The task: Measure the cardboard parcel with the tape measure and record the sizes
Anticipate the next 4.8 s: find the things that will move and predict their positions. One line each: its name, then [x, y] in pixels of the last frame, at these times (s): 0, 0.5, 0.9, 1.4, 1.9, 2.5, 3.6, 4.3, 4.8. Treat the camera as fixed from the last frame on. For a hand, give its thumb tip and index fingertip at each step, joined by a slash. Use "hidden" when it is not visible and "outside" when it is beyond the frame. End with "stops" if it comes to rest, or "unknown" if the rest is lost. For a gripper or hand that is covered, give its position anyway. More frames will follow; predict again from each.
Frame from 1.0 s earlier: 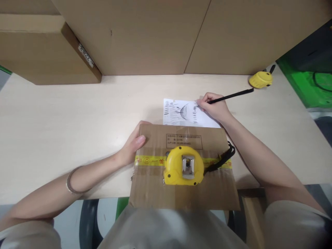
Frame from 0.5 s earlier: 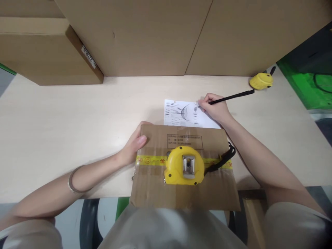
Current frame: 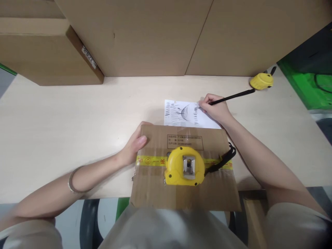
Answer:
black pen: [228, 98] [228, 99] [226, 98] [226, 98] [226, 100] [205, 101] [200, 110] stops
yellow tape measure with metal clip: [185, 167] [185, 167] [185, 167] [185, 167] [185, 167] [185, 167] [162, 134] [266, 150] [246, 146]
left hand: [144, 136]/[153, 132] [143, 135]/[153, 132] [143, 135]/[153, 132] [142, 136]/[152, 132] [142, 136]/[152, 132] [143, 135]/[153, 129] [130, 128]/[152, 132] [143, 142]/[154, 133] [140, 140]/[151, 133]
right hand: [196, 105]/[205, 108] [194, 104]/[205, 108] [193, 104]/[204, 108] [193, 104]/[203, 108] [193, 105]/[202, 108] [194, 109]/[211, 114] [145, 160]/[141, 128] [244, 160]/[238, 144] [229, 160]/[224, 147]

